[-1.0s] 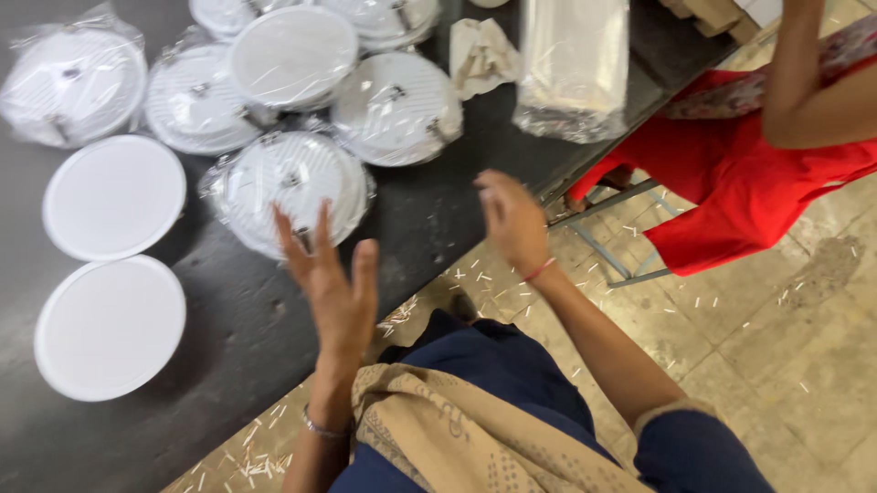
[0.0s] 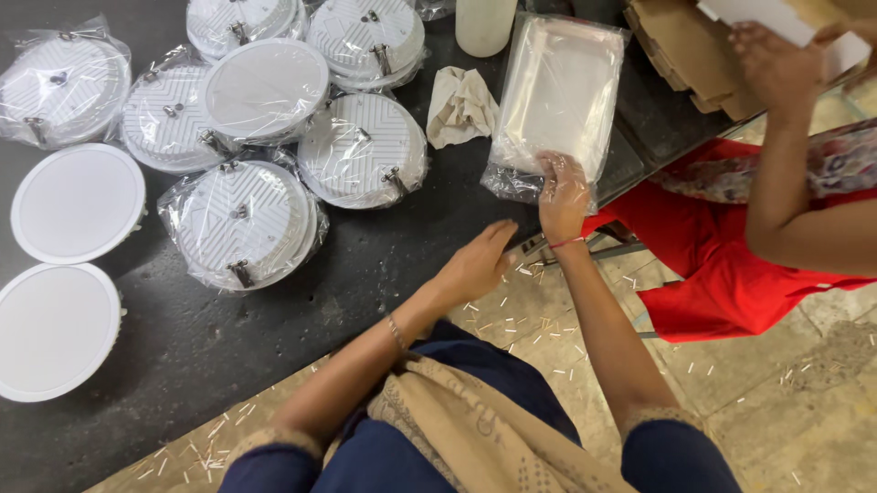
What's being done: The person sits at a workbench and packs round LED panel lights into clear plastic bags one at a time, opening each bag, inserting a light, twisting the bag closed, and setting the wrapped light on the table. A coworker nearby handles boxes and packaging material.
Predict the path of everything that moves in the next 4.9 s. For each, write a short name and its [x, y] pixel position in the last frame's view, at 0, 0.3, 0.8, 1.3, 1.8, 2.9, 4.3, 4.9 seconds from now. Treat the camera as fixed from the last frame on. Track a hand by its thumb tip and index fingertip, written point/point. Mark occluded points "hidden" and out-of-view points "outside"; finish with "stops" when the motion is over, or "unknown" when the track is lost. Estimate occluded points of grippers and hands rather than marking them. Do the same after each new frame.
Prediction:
clear plastic bag: hidden hidden hidden [548, 157] [567, 177] [567, 194] [636, 289] [327, 341]
left hand: [513, 257]/[516, 223] [524, 202]/[518, 154] [531, 162]/[525, 129] [529, 150]/[530, 129] [529, 151]/[539, 126] [564, 225]/[583, 203] [542, 234]/[540, 184] [283, 280]/[257, 251]
right hand: [548, 166]/[542, 156] [545, 148]/[549, 139] [546, 139]/[542, 132] [530, 189]/[537, 193] [605, 206]/[610, 211] [596, 202]/[596, 217] [813, 235]/[809, 234] [258, 278]/[250, 243]

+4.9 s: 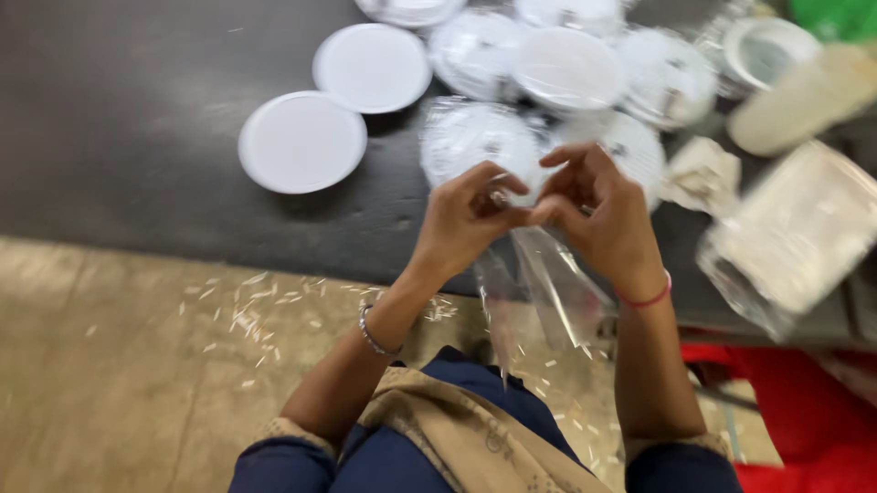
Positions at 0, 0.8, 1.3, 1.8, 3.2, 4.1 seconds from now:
clear plastic bag: [537, 290] [252, 300] [235, 301] [27, 123] [193, 208] [217, 120]
round white LED panel light: [302, 141] [302, 141] [302, 141] [302, 141] [305, 115] [362, 163]
left hand: [538, 221]/[526, 187] [165, 264]/[179, 270] [130, 256]/[152, 274] outside [142, 146]/[171, 120] [246, 180]/[256, 119]
right hand: [530, 208]/[543, 178] [288, 222]/[290, 228] [286, 241]/[284, 243] [130, 18]/[135, 12] [351, 121]/[350, 122] [421, 150]/[405, 145]

